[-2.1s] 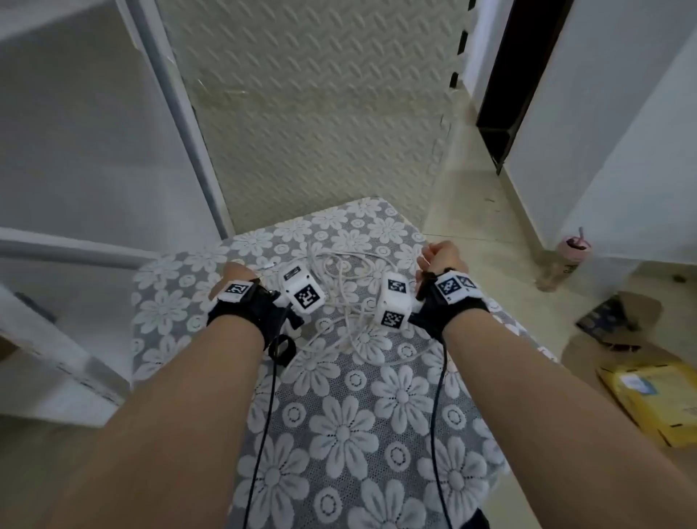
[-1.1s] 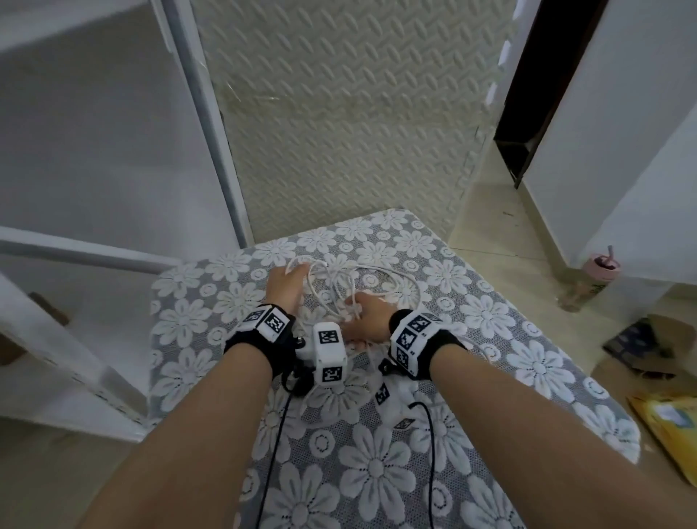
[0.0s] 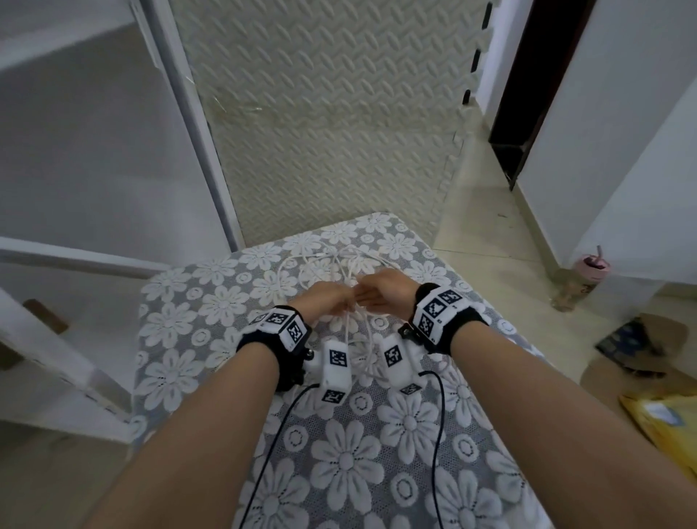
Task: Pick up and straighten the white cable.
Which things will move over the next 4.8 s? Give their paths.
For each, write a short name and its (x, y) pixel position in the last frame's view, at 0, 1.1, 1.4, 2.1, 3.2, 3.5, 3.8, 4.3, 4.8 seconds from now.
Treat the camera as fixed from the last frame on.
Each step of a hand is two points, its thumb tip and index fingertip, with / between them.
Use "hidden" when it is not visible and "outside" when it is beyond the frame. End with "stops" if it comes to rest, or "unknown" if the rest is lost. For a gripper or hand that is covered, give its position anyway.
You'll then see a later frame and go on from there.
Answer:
white cable: (344, 281) (341, 289) (348, 284) (350, 280) (342, 288) (338, 296) (333, 280) (346, 263) (348, 262)
left hand: (354, 304)/(355, 302) (324, 320)/(322, 317) (337, 289)/(335, 287) (314, 282)/(311, 314) (337, 236)/(331, 234) (347, 241)/(331, 279) (309, 229)/(290, 247) (313, 251)/(318, 249) (325, 249)/(327, 247)
right hand: (354, 278)/(349, 294) (342, 313)/(345, 311) (335, 330)/(344, 321) (343, 305)/(359, 317) (334, 263)/(332, 280) (328, 267)/(335, 275) (349, 250)/(347, 263) (378, 241)/(371, 249) (373, 253)/(369, 256)

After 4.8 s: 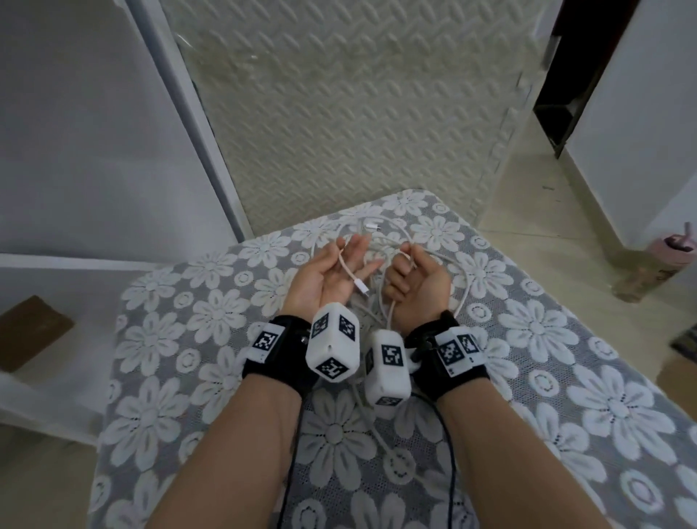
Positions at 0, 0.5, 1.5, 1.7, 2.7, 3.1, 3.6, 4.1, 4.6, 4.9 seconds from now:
white cable: (376, 262) (367, 263) (366, 248) (371, 244) (356, 272) (355, 269) (373, 243) (381, 242) (378, 244) (369, 251)
left hand: (344, 245)/(348, 243) (319, 250)/(323, 244) (330, 249)/(339, 242) (336, 251)/(344, 245) (318, 244)/(334, 259) (322, 246)/(342, 258) (403, 303)/(415, 310) (381, 292)/(388, 294) (312, 257)/(309, 243) (306, 250)/(293, 244)
right hand: (410, 248)/(404, 254) (397, 246)/(386, 243) (404, 236)/(393, 234) (411, 232)/(398, 222) (380, 245)/(359, 250) (386, 239)/(363, 238) (426, 218)/(411, 206) (440, 219)/(430, 208) (435, 221)/(424, 209) (420, 226)/(408, 216)

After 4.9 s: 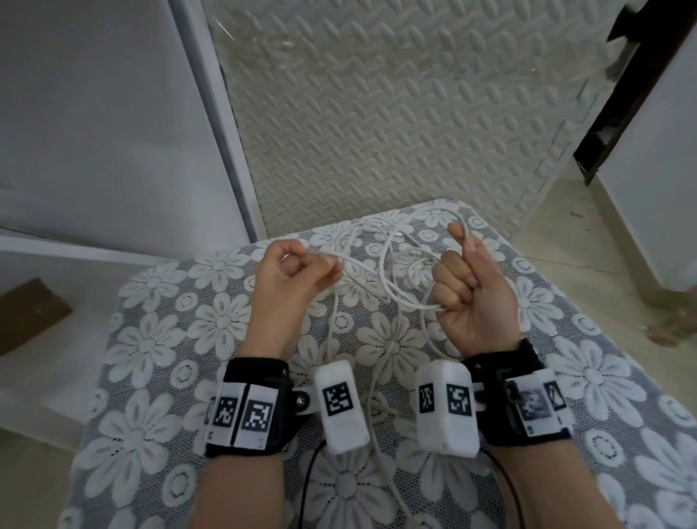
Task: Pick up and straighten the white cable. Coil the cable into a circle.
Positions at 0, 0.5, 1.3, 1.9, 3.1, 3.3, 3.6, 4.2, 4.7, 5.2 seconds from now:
white cable: (403, 267) (387, 274) (376, 276) (376, 280) (364, 264) (354, 258) (347, 252) (361, 256) stops
left hand: (329, 259)/(315, 251) (341, 263)/(355, 274) (343, 277)/(358, 278) (340, 265)/(363, 287) (315, 232)/(323, 267) (292, 230)/(308, 263) (282, 230)/(301, 263) (311, 232)/(325, 266) (306, 234)/(321, 267) (311, 233)/(324, 264)
right hand: (465, 243)/(453, 230) (434, 248)/(418, 240) (412, 256)/(393, 251) (408, 259)/(389, 258) (444, 238)/(404, 243) (411, 258)/(397, 258) (397, 275)/(393, 279) (401, 259)/(392, 239) (406, 263)/(412, 239) (426, 251)/(422, 237)

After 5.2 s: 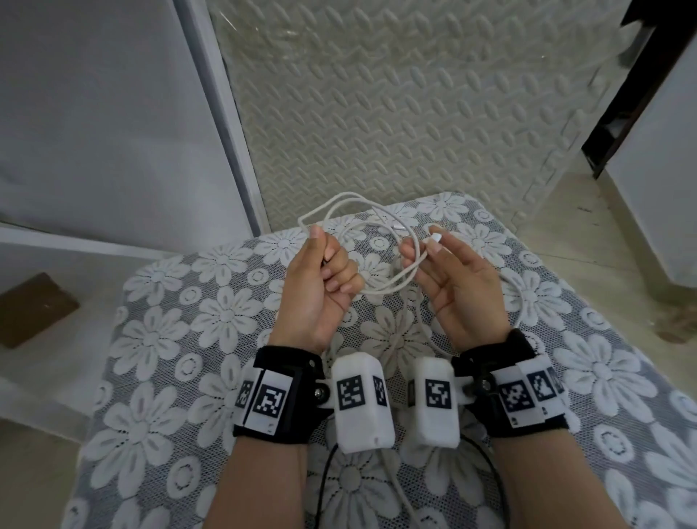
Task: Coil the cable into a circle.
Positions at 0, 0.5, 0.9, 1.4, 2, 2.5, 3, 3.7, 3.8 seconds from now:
white cable: (368, 247) (383, 260) (377, 269) (383, 268) (367, 264) (383, 249) (373, 251) (386, 248) (384, 247)
left hand: (315, 225)/(328, 257) (333, 232)/(355, 250) (339, 242)/(351, 258) (346, 239)/(358, 268) (325, 226)/(344, 251) (352, 244)/(366, 247) (345, 269)/(351, 240) (362, 265)/(371, 256) (358, 263)/(364, 259)
right hand: (432, 244)/(427, 229) (433, 247)/(426, 235) (420, 256)/(416, 245) (428, 248)/(420, 236) (408, 268)/(404, 261) (432, 250)/(431, 244) (430, 248)/(429, 244) (440, 243)/(441, 238) (435, 244)/(435, 238)

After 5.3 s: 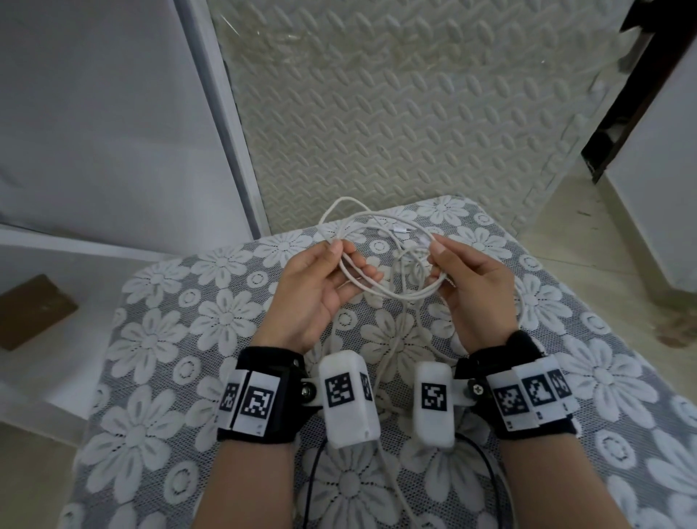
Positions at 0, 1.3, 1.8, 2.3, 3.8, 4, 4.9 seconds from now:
white cable: (386, 255) (388, 274) (389, 277) (392, 284) (385, 302) (383, 304) (392, 313)
left hand: (338, 244)/(357, 254) (340, 247)/(355, 269) (342, 254)/(353, 264) (350, 259)/(361, 275) (370, 272)/(389, 273) (373, 273)/(391, 275) (385, 287)/(391, 313)
right hand: (432, 249)/(432, 236) (430, 256)/(422, 242) (429, 259)/(420, 244) (422, 259)/(416, 247) (400, 281)/(393, 269) (396, 281)/(390, 267) (396, 262)/(382, 221)

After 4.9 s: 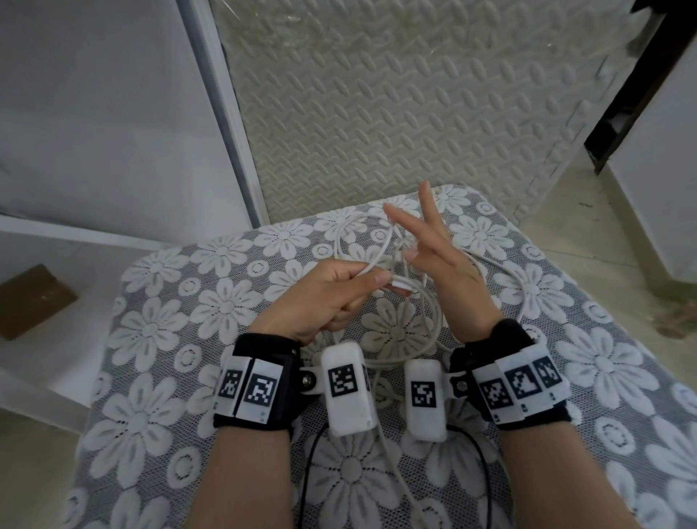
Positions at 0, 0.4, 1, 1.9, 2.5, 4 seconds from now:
white cable: (394, 300) (386, 296) (348, 255) (360, 263) (371, 270) (381, 305)
left hand: (388, 274)/(393, 300) (367, 262)/(389, 270) (300, 216)/(320, 218) (317, 221)/(339, 225) (335, 226)/(356, 236) (368, 248)/(364, 278)
right hand: (399, 249)/(385, 207) (406, 258)/(411, 246) (431, 226)/(428, 225) (437, 240)/(418, 240) (427, 233)/(416, 225) (388, 266)/(386, 281)

